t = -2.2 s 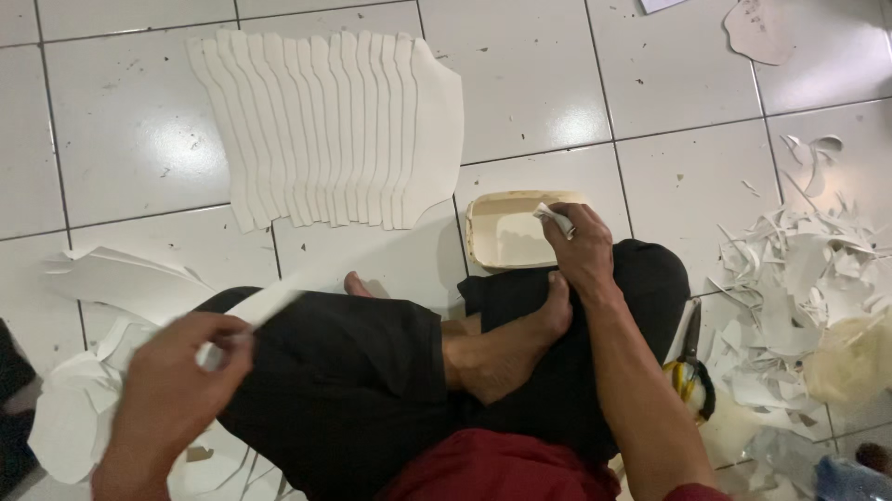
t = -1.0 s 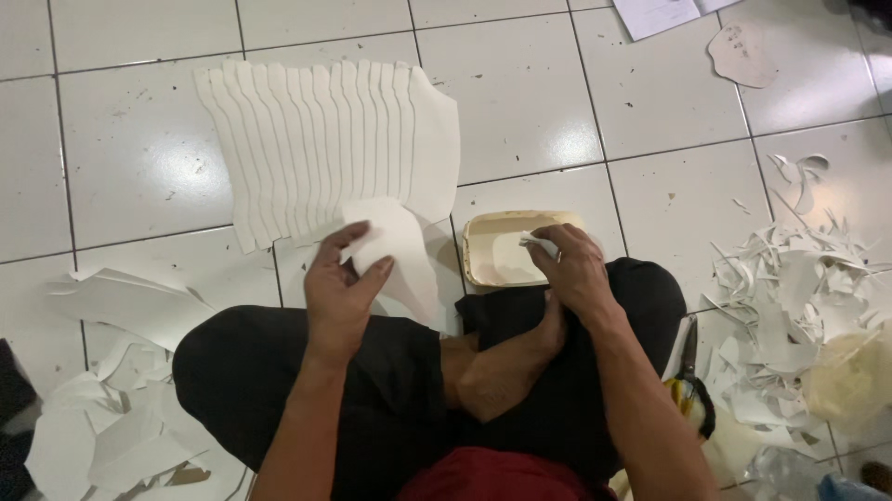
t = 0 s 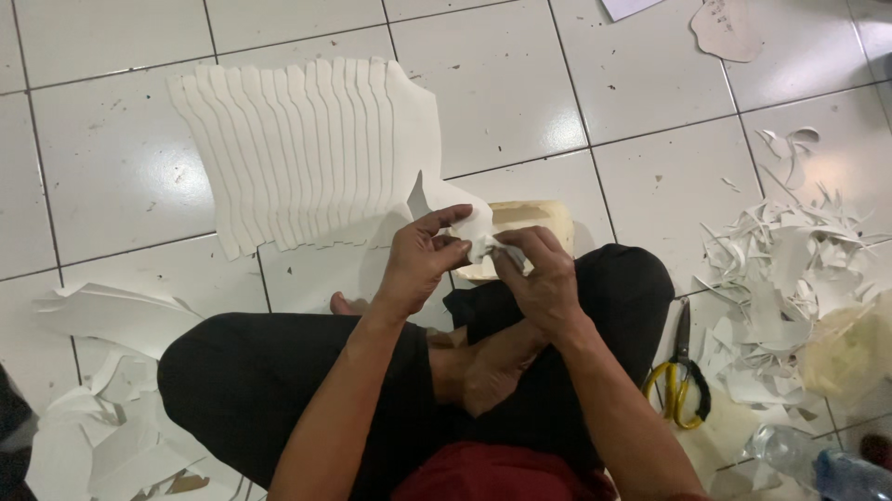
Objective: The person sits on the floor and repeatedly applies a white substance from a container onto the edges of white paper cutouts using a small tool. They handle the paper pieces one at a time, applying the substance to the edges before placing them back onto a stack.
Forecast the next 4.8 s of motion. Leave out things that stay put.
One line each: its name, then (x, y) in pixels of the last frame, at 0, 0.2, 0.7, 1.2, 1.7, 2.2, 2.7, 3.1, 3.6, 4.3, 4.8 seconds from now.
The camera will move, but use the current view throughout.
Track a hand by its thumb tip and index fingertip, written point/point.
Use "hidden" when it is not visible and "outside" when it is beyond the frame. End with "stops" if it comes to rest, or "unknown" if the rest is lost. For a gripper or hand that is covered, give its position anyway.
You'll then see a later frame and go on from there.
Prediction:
small folded white glue applicator: (499, 249) (508, 251) (521, 225) (518, 244) (502, 241) (492, 260) (482, 279) (476, 248) (431, 302) (505, 249) (514, 242)
white paper cutout: (460, 216) (456, 220) (451, 220) (455, 222) (456, 217) (455, 220) (450, 226) (440, 241) (405, 279) (394, 250) (424, 261)
left hand: (468, 244)/(465, 212) (465, 247)/(461, 213) (458, 243)/(458, 220) (465, 255)/(466, 213) (463, 263)/(467, 220) (467, 267)/(470, 218) (456, 264)/(457, 217) (449, 286)/(440, 224) (377, 227)/(383, 207) (397, 246)/(400, 223) (434, 235)/(426, 207)
right hand: (497, 250)/(498, 238) (497, 255)/(502, 242) (511, 228)/(518, 214) (516, 248)/(515, 238) (497, 244)/(497, 234) (487, 262)/(486, 251) (477, 281)/(477, 270) (470, 251)/(469, 240) (431, 312)/(422, 295) (512, 257)/(509, 248) (509, 248)/(510, 234)

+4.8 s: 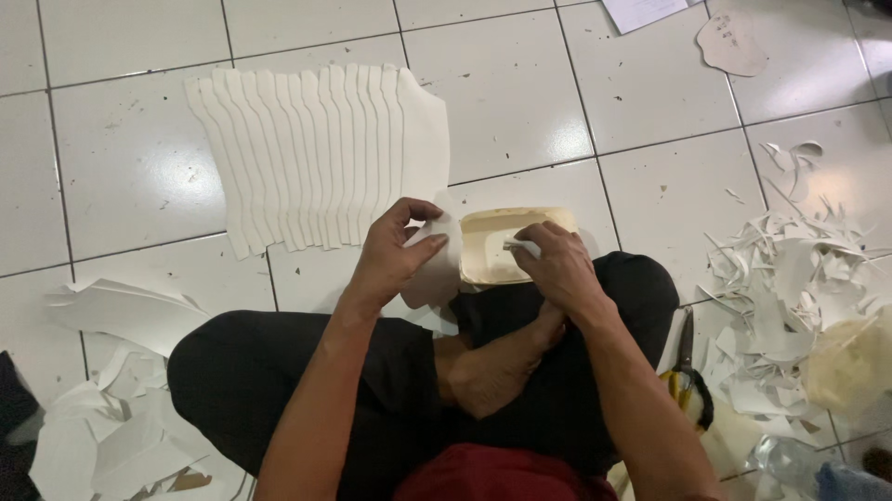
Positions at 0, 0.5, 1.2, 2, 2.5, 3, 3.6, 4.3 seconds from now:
small folded white glue applicator: (521, 246) (495, 254) (495, 253) (496, 255) (502, 253) (501, 252) (492, 269) (488, 254)
white paper cutout: (433, 262) (448, 272) (448, 277) (446, 285) (448, 288) (447, 288) (445, 286) (444, 294)
left hand: (445, 236)/(437, 209) (465, 255)/(472, 222) (466, 266)/(474, 226) (472, 271)/(481, 243) (473, 279)/(483, 250) (471, 282)/(483, 250) (467, 266)/(477, 239) (464, 273)/(475, 249)
right hand: (516, 252)/(517, 238) (489, 257)/(489, 245) (488, 256)/(489, 246) (490, 251)/(489, 244) (495, 247)/(495, 238) (493, 253)/(495, 240) (487, 270)/(485, 258) (484, 249)/(483, 241)

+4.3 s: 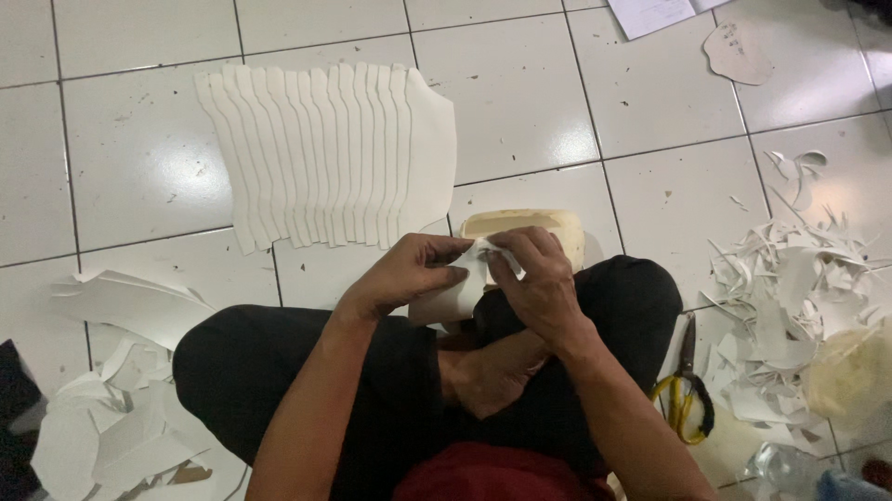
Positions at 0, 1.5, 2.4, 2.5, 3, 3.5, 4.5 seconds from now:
small folded white glue applicator: (496, 253) (564, 232) (562, 233) (564, 234) (559, 233) (560, 235) (547, 239)
white paper cutout: (452, 292) (449, 145) (438, 157) (438, 159) (443, 153) stops
white paper cutout: (142, 306) (142, 306) (142, 306) (142, 306) (142, 306) (136, 308) (261, 370)
left hand: (472, 272)/(483, 249) (432, 225)/(427, 219) (426, 241)/(406, 235) (423, 252)/(405, 246) (179, 274)/(160, 291) (195, 340)/(162, 325) (257, 358)/(224, 298)
right hand: (492, 249)/(491, 241) (557, 234)/(564, 225) (557, 233)/(563, 226) (556, 235)/(565, 225) (553, 237)/(560, 227) (552, 239)/(559, 230) (542, 241)/(544, 231)

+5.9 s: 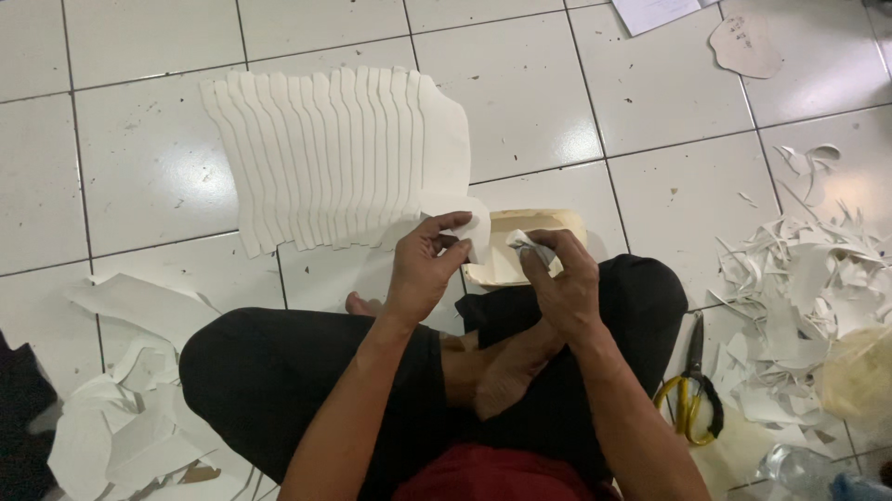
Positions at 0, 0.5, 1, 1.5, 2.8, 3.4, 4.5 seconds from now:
small folded white glue applicator: (530, 245) (519, 259) (525, 243) (522, 259) (527, 240) (496, 287) (516, 255)
white paper cutout: (461, 225) (468, 229) (459, 231) (464, 236) (471, 229) (465, 231) (387, 257)
left hand: (468, 243)/(466, 213) (472, 255)/(471, 224) (467, 252)/(462, 221) (464, 253)/(462, 214) (476, 269)/(478, 221) (472, 260)/(469, 214) (390, 268)/(376, 217)
right hand: (525, 250)/(528, 237) (512, 258)/(512, 246) (517, 244)/(521, 231) (527, 262)/(522, 259) (522, 242)/(527, 230) (495, 292)/(496, 282) (521, 259)/(517, 253)

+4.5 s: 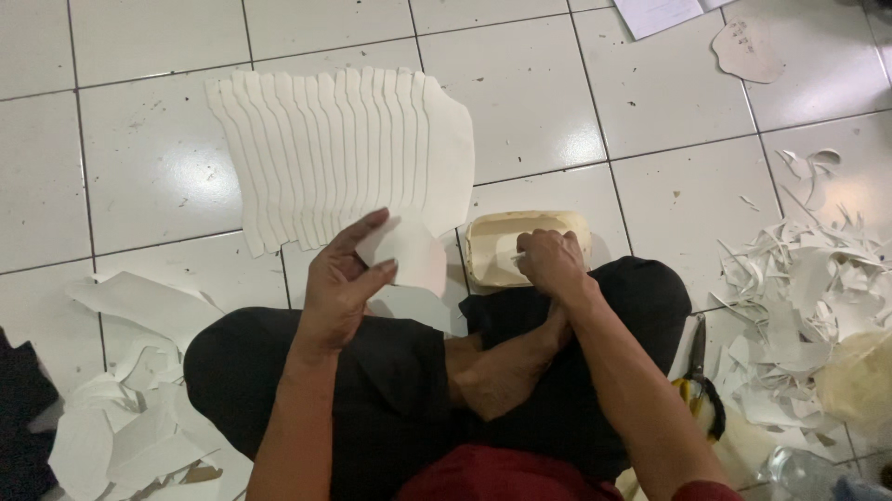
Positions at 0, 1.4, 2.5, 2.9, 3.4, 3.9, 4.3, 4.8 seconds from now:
white paper cutout: (408, 253) (432, 243) (456, 277) stops
left hand: (396, 267)/(383, 216) (433, 237)/(424, 222) (467, 265)/(475, 226) (472, 278)/(484, 234) (472, 281)/(484, 231) (464, 280)/(475, 225) (458, 255)/(464, 234) (463, 252)/(473, 230)
right hand: (524, 260)/(520, 254) (522, 260)/(525, 246) (505, 262)/(506, 249) (505, 249)/(506, 241) (507, 255)/(505, 247) (514, 251)/(516, 240) (515, 267)/(510, 262) (520, 253)/(521, 240)

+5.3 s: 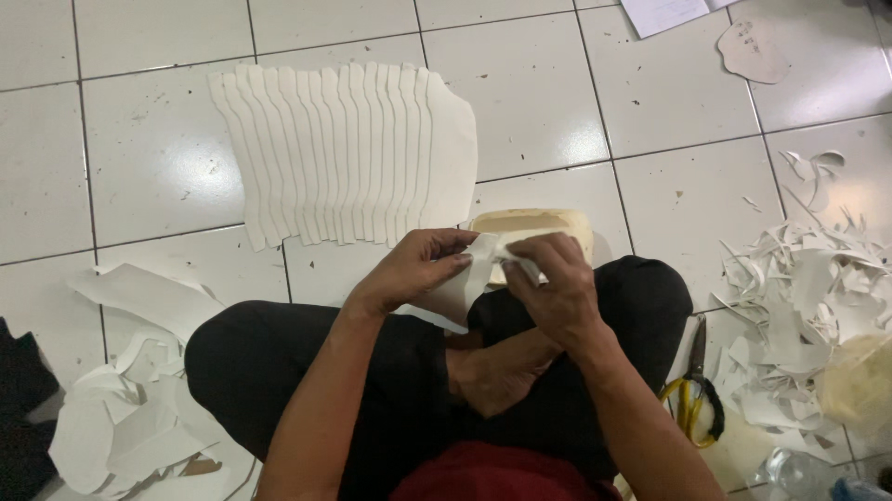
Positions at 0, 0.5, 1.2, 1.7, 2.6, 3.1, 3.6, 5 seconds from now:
small folded white glue applicator: (513, 259) (529, 242) (502, 279) (511, 260) (584, 233) (581, 236) stops
white paper cutout: (460, 284) (467, 286) (456, 279) (452, 281) (485, 62) (465, 149) (456, 158) (456, 158)
left hand: (471, 260)/(486, 239) (475, 267)/(495, 243) (472, 248)/(482, 225) (458, 258)/(467, 238) (448, 72)/(435, 58) (439, 225)/(432, 215) (441, 251)/(415, 228) (187, 319)/(159, 314)
right hand: (510, 257)/(508, 249) (526, 244)/(529, 231) (499, 280)/(499, 268) (507, 258)/(506, 248) (581, 236)/(584, 225) (574, 236)/(582, 228) stops

